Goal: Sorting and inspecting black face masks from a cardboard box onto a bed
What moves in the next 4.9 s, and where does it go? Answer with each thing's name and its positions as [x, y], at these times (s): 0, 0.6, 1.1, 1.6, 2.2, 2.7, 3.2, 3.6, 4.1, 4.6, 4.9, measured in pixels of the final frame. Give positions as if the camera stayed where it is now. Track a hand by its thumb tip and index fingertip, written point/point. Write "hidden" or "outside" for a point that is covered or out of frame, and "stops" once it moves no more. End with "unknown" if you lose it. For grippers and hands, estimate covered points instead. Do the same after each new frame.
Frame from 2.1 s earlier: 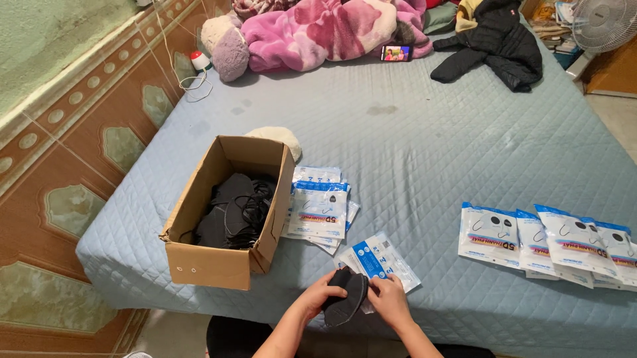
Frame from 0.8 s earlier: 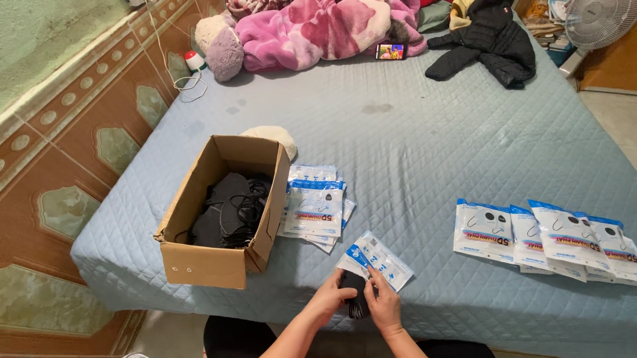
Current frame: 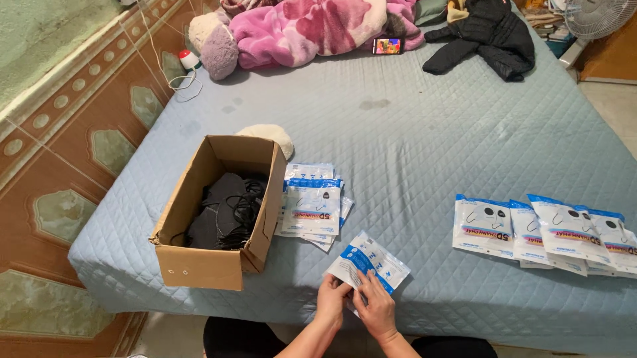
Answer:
white and blue mask pouch: [368, 266] [370, 264] [367, 263] [368, 264] [368, 262] [360, 272] [358, 300] [358, 313] [379, 311] [482, 240] [513, 224]
left hand: [354, 282]/[346, 268] [330, 264]/[352, 259] [333, 265]/[352, 259] [344, 279]/[346, 277] [345, 272]/[347, 272] [337, 278]/[317, 242] [347, 288]/[342, 295] [345, 281]/[341, 285] [338, 268]/[322, 285] [360, 278]/[354, 254] [358, 278]/[353, 254]
right hand: [356, 290]/[357, 291] [361, 293]/[361, 273] [354, 290]/[363, 275] [369, 294]/[369, 264] [356, 309]/[355, 271] [384, 286]/[373, 272] [367, 314]/[363, 292] [367, 297]/[367, 302] [385, 299]/[389, 315] [474, 259]/[473, 257] [500, 242]/[502, 240]

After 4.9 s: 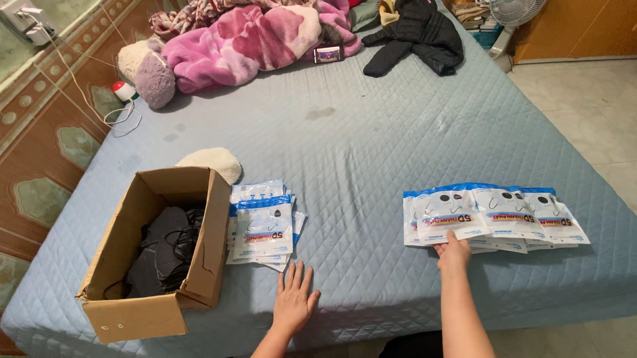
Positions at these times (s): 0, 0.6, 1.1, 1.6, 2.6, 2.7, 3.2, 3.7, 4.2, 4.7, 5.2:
thick stack of black masks: hidden hidden hidden hidden [180, 255] [183, 253] [161, 222] [224, 258] [305, 297] [319, 308] [315, 305]
left hand: [319, 291]/[311, 267] [322, 290]/[314, 267] [316, 324]/[315, 301] [159, 249]/[158, 238] [203, 255]/[187, 254] [205, 254]/[187, 248] [158, 223]/[149, 226] [211, 255]/[205, 236] [292, 297]/[291, 273] [303, 315]/[279, 271] [310, 307]/[297, 310]
right hand: [450, 230]/[452, 228] [452, 238]/[458, 239] [336, 259]/[335, 253] [334, 265]/[333, 259] [331, 266]/[329, 260] [330, 266]/[330, 261] [331, 266]/[330, 259] [333, 251]/[331, 245] [313, 291]/[309, 276] [325, 308]/[326, 291] [355, 304]/[355, 291]

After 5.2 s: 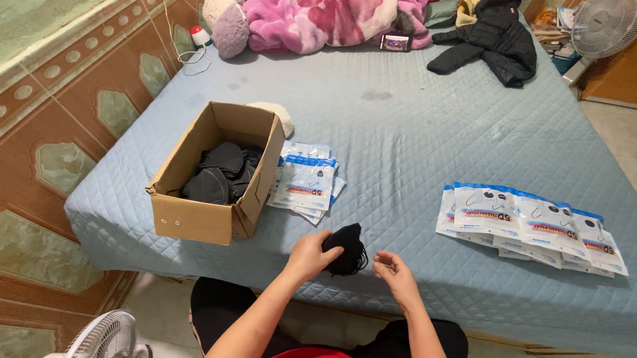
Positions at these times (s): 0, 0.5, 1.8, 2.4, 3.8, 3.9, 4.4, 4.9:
thick stack of black masks: [344, 249] [377, 261] [407, 242] [389, 243] [405, 239] [400, 239] [397, 242] [395, 242]
left hand: [340, 249]/[327, 249] [368, 273]/[379, 265] [333, 228]/[334, 228] [333, 237]/[334, 231] [333, 231]/[335, 229] [334, 232]/[337, 231] [334, 234]/[336, 229] [335, 230]/[335, 226]
right hand: [376, 264]/[377, 255] [402, 254]/[372, 251] [416, 247]/[409, 237] [397, 247]/[389, 240] [413, 243]/[406, 233] [413, 240]/[402, 232] [409, 242]/[397, 238] [407, 243]/[396, 237]

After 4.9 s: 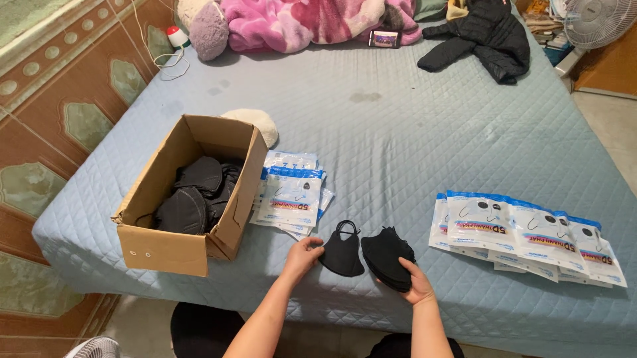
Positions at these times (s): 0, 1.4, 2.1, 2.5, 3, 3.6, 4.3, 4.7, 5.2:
black face mask: hidden [349, 226] [341, 251] [340, 252] [339, 253] [339, 253] [339, 253] hidden hidden
black face mask: hidden hidden hidden hidden hidden hidden [357, 234] [341, 244] [338, 249]
left hand: [323, 249]/[323, 243] [327, 233]/[325, 226] [321, 253]/[324, 243] [321, 254]/[325, 244] [320, 250]/[320, 238] [361, 253]/[361, 236] [331, 231]/[330, 226] [319, 251]/[320, 243] [319, 253]/[323, 243]

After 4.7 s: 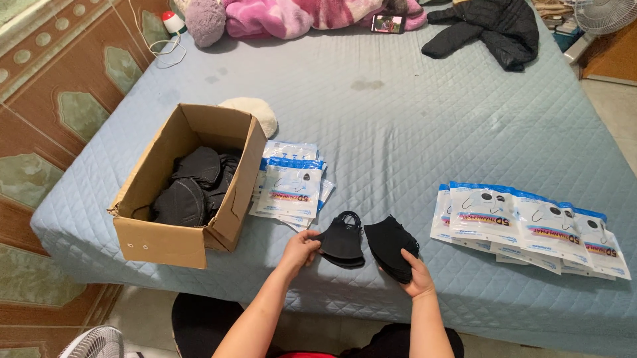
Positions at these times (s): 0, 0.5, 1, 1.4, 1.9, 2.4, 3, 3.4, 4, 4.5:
thick stack of black masks: [391, 248] [390, 249] [388, 248] [387, 250] [373, 257] [381, 253] [382, 254] [392, 252] stops
black face mask: hidden hidden hidden hidden hidden hidden [373, 253] [348, 227] [343, 242] [344, 245]
left hand: [319, 243]/[320, 235] [319, 245]/[324, 234] [329, 256]/[330, 238] [341, 267]/[344, 250] [345, 264]/[346, 248] [340, 246]/[341, 236] [351, 249]/[351, 249] [328, 228]/[327, 226] [324, 241]/[328, 233] [324, 241]/[324, 230]
right hand: [401, 250]/[392, 240] [400, 251]/[392, 240] [398, 251]/[390, 242] [396, 252]/[387, 243] [384, 259]/[374, 255] [388, 257]/[380, 248] [388, 255]/[380, 249] [397, 252]/[390, 240] [402, 251]/[392, 243] [396, 252]/[386, 245]

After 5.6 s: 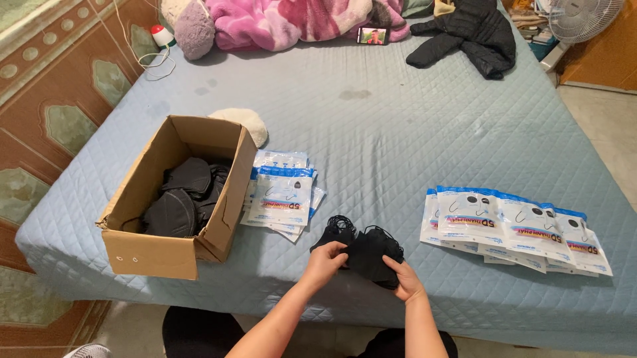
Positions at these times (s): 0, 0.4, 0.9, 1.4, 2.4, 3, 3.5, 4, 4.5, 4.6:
black face mask: [368, 253] [338, 227] [332, 246] [331, 247] [336, 247] [336, 247] hidden hidden hidden hidden
black face mask: hidden hidden hidden hidden [369, 254] [344, 229] [337, 249] stops
left hand: [345, 256]/[349, 250] [320, 235]/[320, 227] [316, 249]/[319, 239] [317, 250]/[320, 240] [348, 255]/[350, 245] [320, 228]/[320, 226] [314, 246]/[320, 240] stops

